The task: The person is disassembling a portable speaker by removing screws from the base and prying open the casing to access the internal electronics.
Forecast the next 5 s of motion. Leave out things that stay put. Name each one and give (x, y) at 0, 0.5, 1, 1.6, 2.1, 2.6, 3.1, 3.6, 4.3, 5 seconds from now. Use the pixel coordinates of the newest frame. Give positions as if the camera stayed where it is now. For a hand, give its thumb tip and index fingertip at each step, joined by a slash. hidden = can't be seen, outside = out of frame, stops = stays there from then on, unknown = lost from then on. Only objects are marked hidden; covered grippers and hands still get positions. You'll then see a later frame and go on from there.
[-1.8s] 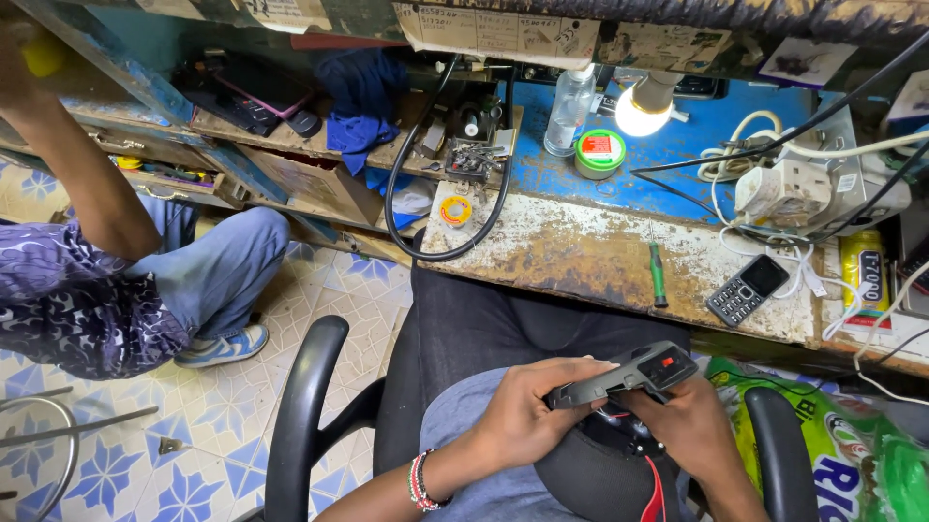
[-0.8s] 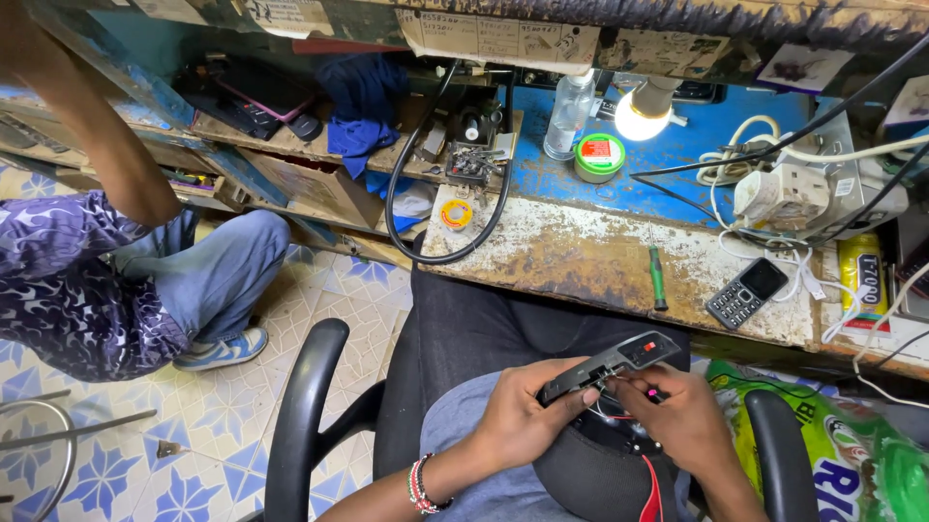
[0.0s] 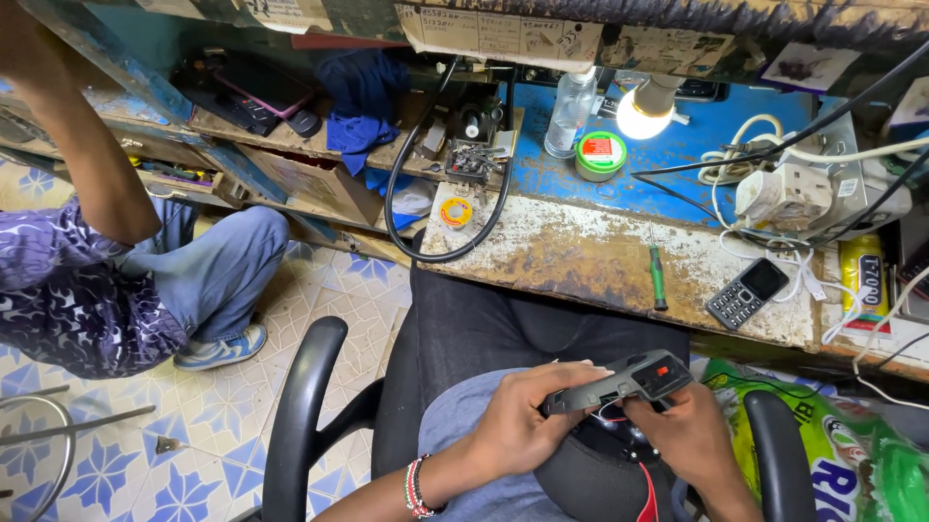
round black speaker base with green circuit board: (617, 383) (615, 375) (618, 383) (613, 377) (619, 382) (614, 375) (601, 365) (612, 374) stops
right hand: (627, 397)/(623, 404) (614, 388)/(612, 388) (621, 394)/(615, 388) (619, 397)/(631, 414) (614, 391)/(611, 395) (614, 391)/(612, 400) (609, 382)/(607, 384) (617, 391)/(629, 405) (612, 384)/(603, 367) (618, 389)/(609, 350)

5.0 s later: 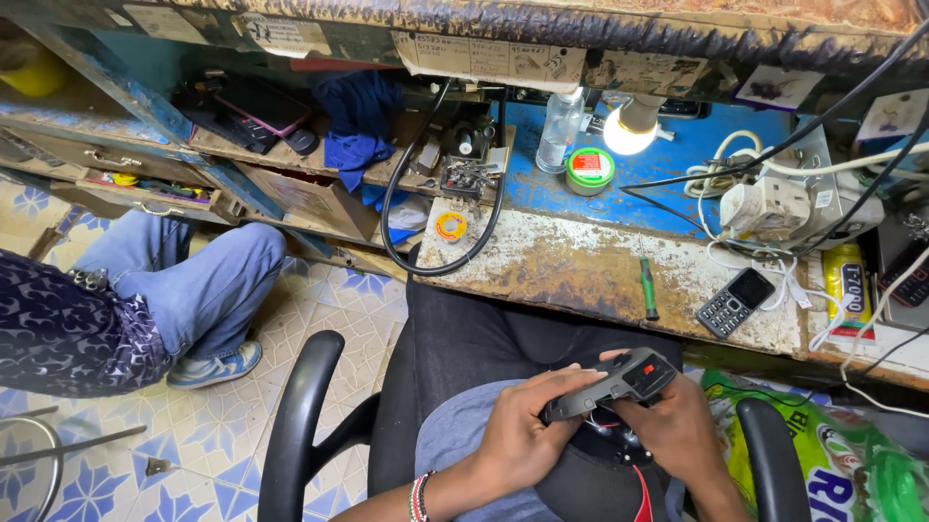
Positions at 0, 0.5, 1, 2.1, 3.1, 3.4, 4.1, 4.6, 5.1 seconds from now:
round black speaker base with green circuit board: (610, 383) (608, 378) (593, 365) (616, 352) (607, 351) (604, 350) (600, 353) (599, 357) (629, 341)
round black speaker body with red strap: (599, 468) (599, 468) (599, 468) (599, 468) (599, 468) (599, 468) (599, 468) (599, 468) (591, 451)
left hand: (577, 413)/(598, 373) (589, 406)/(598, 371) (586, 389)/(592, 368) (582, 375)/(546, 364) (588, 372)/(584, 359) (586, 368)/(584, 375) (570, 360)/(567, 366) (556, 366)/(554, 377) (571, 376)/(567, 369)
right hand: (612, 396)/(602, 358) (617, 391)/(607, 369) (613, 379)/(609, 336) (629, 380)/(636, 361) (622, 377)/(634, 351) (622, 375)/(631, 352) (613, 381)/(619, 358) (614, 380)/(624, 352) (638, 369)/(654, 342)

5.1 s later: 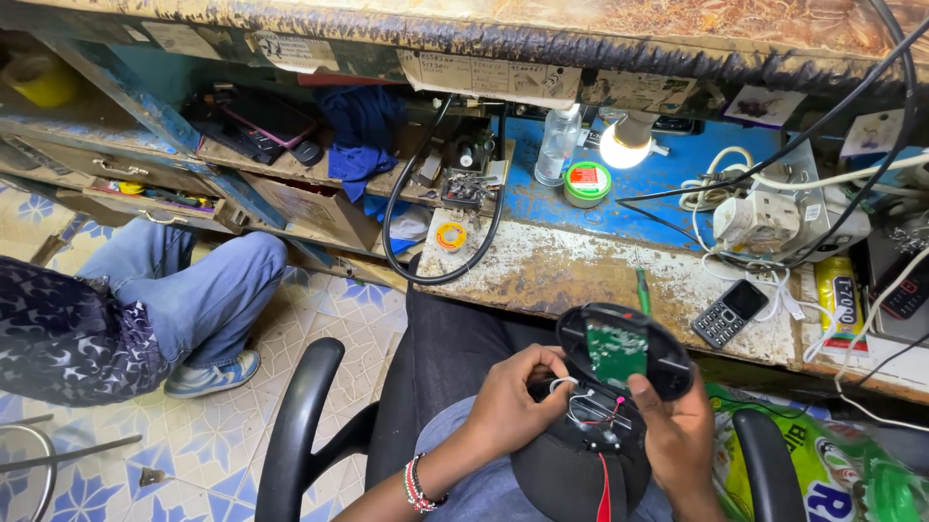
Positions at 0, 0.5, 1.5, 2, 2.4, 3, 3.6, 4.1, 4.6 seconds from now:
round black speaker base with green circuit board: (623, 352) (696, 325) (698, 366) (627, 383) (553, 350) (582, 299) (522, 292) (511, 271) (526, 263)
round black speaker body with red strap: (581, 452) (566, 444) (573, 237) (576, 211) stops
left hand: (566, 386)/(563, 379) (537, 406)/(553, 396) (545, 236)/(533, 196) (558, 306)/(574, 288) (539, 326)/(546, 338) (559, 279)/(564, 279) (498, 282)/(495, 282) (495, 284)/(464, 259) (509, 283)/(466, 246)
right hand: (632, 379)/(648, 353) (703, 363)/(719, 324) (756, 382)/(749, 341) (674, 405)/(668, 360) (621, 364)/(626, 337) (601, 256)/(628, 238) (525, 348)/(559, 266) (551, 312)/(561, 265) (552, 322)/(575, 259)

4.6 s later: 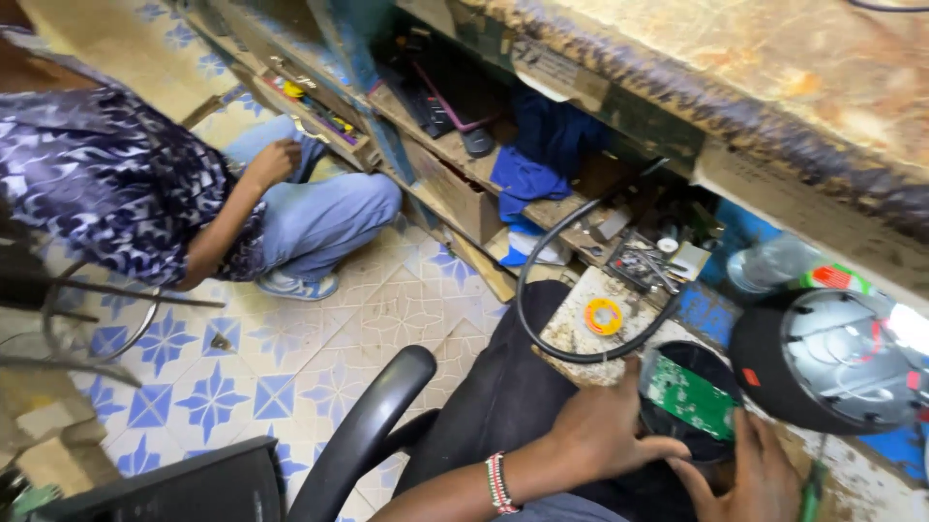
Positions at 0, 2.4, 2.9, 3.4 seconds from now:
left hand: (683, 455)/(630, 353) (352, 155)/(350, 151) (348, 151)/(344, 152) (360, 117)/(368, 126)

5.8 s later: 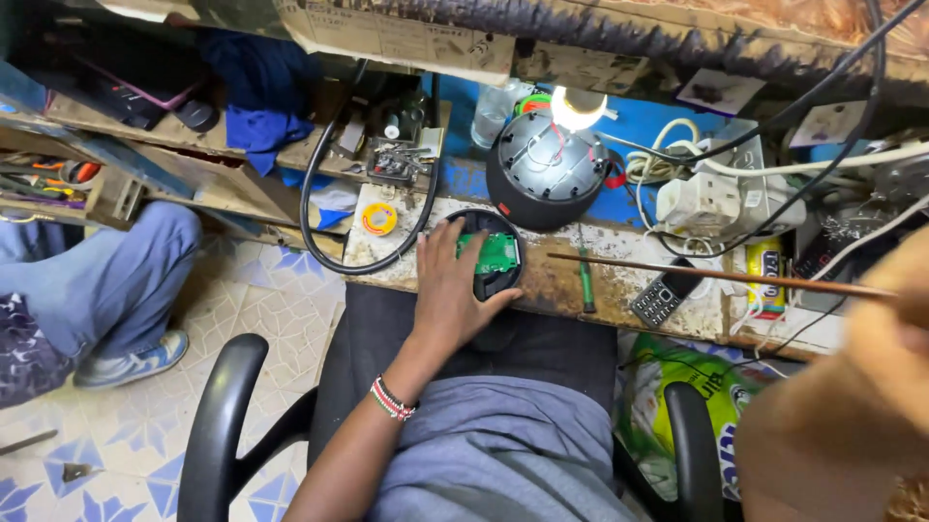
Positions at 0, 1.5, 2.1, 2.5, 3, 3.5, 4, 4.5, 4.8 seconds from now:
long screwdriver with yellow and black handle: (813, 284) (627, 160) (555, 152) (580, 172) (584, 176) (597, 197) (607, 175) (615, 183) (654, 131)
left hand: (516, 292)/(485, 234) (510, 299)/(496, 250) (511, 298)/(495, 249) (517, 294)/(503, 243) (524, 266)/(525, 253) (534, 273)/(529, 246) (512, 281)/(510, 260) (504, 277)/(502, 268) (478, 258)/(476, 250)
right hand: (816, 299)/(903, 324) (723, 51)/(695, 88) (612, 93)/(598, 77) (746, 27)/(564, 97) (514, 210)/(514, 182) (536, 231)/(502, 210) (546, 218)/(524, 203) (537, 214)/(531, 202) (545, 170)/(545, 157)

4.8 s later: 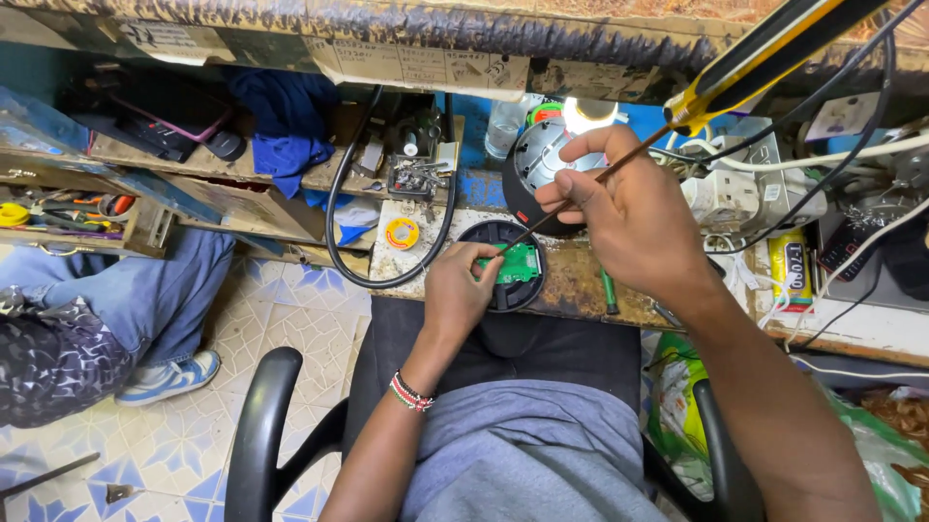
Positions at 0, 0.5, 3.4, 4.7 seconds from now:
round black speaker base with green circuit board: (501, 265) (499, 267) (485, 284) (485, 284)
long screwdriver with yellow and black handle: (668, 130) (619, 136) (598, 132) (575, 137)
left hand: (500, 263)/(498, 256) (467, 251)/(476, 249) (523, 226)/(543, 220) (534, 227)/(522, 223)
right hand: (564, 175)/(563, 162) (550, 177)/(553, 163) (623, 37)/(626, 69) (527, 175)/(534, 162)

